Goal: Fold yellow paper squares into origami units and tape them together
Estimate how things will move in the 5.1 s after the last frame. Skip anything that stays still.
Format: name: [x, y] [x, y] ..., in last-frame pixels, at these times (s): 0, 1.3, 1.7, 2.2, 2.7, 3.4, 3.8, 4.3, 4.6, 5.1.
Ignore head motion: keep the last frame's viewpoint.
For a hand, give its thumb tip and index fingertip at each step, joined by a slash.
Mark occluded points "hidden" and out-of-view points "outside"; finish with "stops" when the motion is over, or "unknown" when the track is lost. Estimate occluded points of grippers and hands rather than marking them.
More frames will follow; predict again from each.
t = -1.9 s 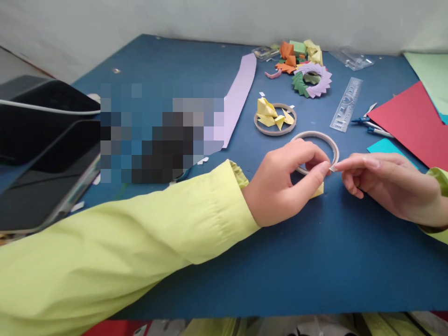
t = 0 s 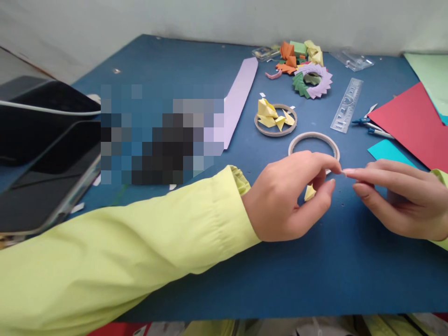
small piece of double-sided tape: hidden [333, 170] [333, 182] [334, 179] [332, 177] [330, 173] [330, 175] [330, 178] stops
left hand: [329, 183]/[343, 177] [336, 176]/[338, 198] [327, 185]/[331, 206] [333, 182]/[333, 204] [328, 184]/[328, 205] [332, 180]/[331, 205] [331, 180]/[327, 206] [329, 181]/[331, 204] [333, 181]/[338, 203] [330, 180]/[336, 204]
right hand: [356, 190]/[343, 174] [351, 201]/[334, 174] [362, 190]/[333, 179] [358, 213]/[342, 176] [364, 198]/[332, 172] [365, 190]/[332, 175] [362, 195]/[329, 174] [363, 186]/[331, 173] stops

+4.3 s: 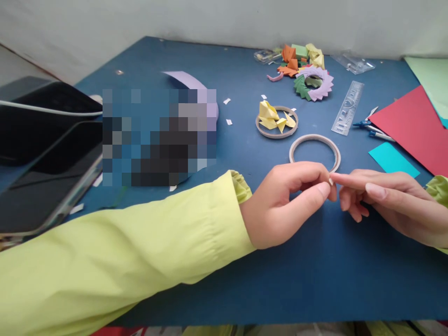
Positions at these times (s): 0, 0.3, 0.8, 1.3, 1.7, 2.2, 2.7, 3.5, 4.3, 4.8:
small yellow origami unit: [308, 200] [308, 200] [308, 200] [308, 200] [308, 200] [319, 197] [324, 201] [322, 216] [329, 215] [335, 218]
small piece of double-sided tape: [330, 182] [334, 181] [332, 182] [331, 177] [316, 148] hidden hidden hidden hidden hidden
left hand: [330, 184]/[332, 208] [334, 185]/[339, 207] [331, 183]/[337, 208] [322, 185]/[324, 209] [312, 154]/[298, 176] [303, 183]/[310, 187] [315, 198]/[321, 202] [324, 216]/[328, 223] [323, 211]/[325, 219] [326, 217]/[331, 226]
right hand: [364, 190]/[332, 176] [368, 191]/[333, 179] [368, 191]/[332, 177] [368, 193]/[337, 171] [357, 202]/[332, 180] [335, 201]/[320, 188] [341, 208]/[325, 194] [348, 233]/[328, 202] [344, 221]/[325, 191] [346, 223]/[330, 195]

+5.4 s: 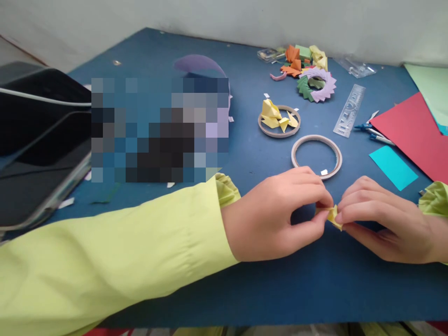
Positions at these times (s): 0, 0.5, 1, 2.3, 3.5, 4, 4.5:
small yellow origami unit: [334, 217] [335, 219] [338, 230] [341, 232] [341, 227] [348, 230] [348, 228]
left hand: [326, 212]/[330, 222] [329, 214]/[329, 222] [338, 217]/[334, 226] [341, 214]/[334, 227] [335, 208]/[332, 226] [343, 217]/[337, 226] [343, 222]/[339, 228]
right hand: [346, 225]/[336, 227] [353, 227]/[339, 224] [364, 238]/[342, 240] [361, 234]/[339, 227] [362, 260]/[335, 224] [359, 256]/[337, 224] [360, 250]/[342, 227]

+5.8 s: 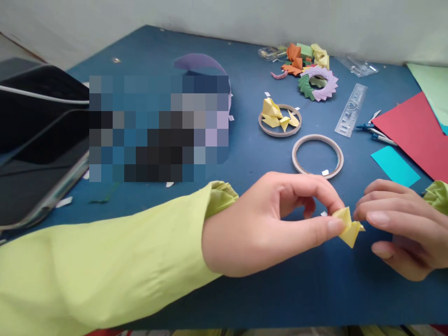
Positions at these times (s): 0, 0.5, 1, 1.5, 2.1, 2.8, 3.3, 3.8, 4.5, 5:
small yellow origami unit: [348, 227] [345, 223] [341, 215] [330, 214] [328, 214] [338, 217] stops
left hand: [343, 226]/[341, 233] [340, 217]/[338, 229] [340, 214]/[333, 227] [326, 205]/[333, 215] [321, 204]/[334, 226] [328, 190]/[334, 196] [327, 188]/[334, 189] [320, 179]/[331, 184] [321, 180]/[334, 183] [325, 186]/[340, 194]
right hand: [378, 246]/[358, 230] [372, 210]/[350, 194] [373, 216]/[346, 201] [349, 227]/[337, 205] [349, 219]/[333, 203] [373, 204]/[339, 189] [361, 213]/[329, 180] [353, 223]/[325, 179] [351, 223]/[322, 179] [361, 211]/[329, 184]

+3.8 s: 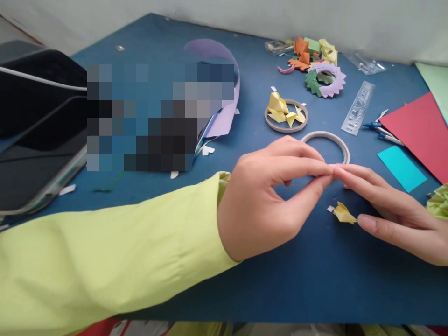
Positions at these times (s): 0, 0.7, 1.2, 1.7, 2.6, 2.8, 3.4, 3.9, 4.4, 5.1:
small yellow origami unit: [344, 214] [344, 214] [344, 214] [344, 214] [344, 214] [344, 214] [344, 214] [344, 214] [342, 200] [342, 202]
small piece of double-sided tape: hidden hidden hidden hidden hidden hidden [340, 198] [351, 193] [355, 155] [354, 174]
left hand: [328, 175]/[339, 181] [328, 177]/[341, 180] [332, 183]/[348, 192] [329, 182]/[340, 188] [324, 180]/[337, 181] [326, 183]/[342, 187] [334, 201]/[343, 211] [333, 198]/[346, 197] [334, 196]/[344, 198] [334, 197]/[353, 210]
right hand: [358, 222]/[333, 175] [356, 222]/[329, 175] [368, 209]/[336, 181] [369, 209]/[341, 176] [358, 224]/[329, 177] [364, 216]/[334, 180] [351, 203]/[342, 196] [357, 196]/[357, 200] [360, 194]/[358, 158] [355, 208]/[355, 176]

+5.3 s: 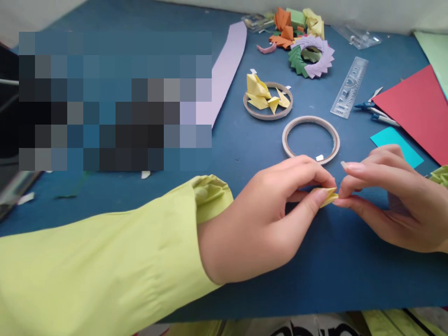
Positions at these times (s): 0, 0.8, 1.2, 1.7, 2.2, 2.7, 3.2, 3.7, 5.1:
left hand: [322, 189]/[337, 200] [320, 181]/[327, 191] [323, 182]/[328, 191] [330, 185]/[330, 191] [329, 188]/[327, 197] [326, 184]/[331, 193] [328, 195]/[333, 205] [327, 195]/[334, 213] [328, 195]/[332, 205]
right hand: [344, 196]/[331, 168] [337, 195]/[331, 194] [338, 195]/[331, 192] [337, 192]/[331, 190] [345, 190]/[329, 192] [338, 202]/[331, 183] [338, 206]/[337, 203] [341, 208]/[340, 204] [337, 202]/[334, 198]

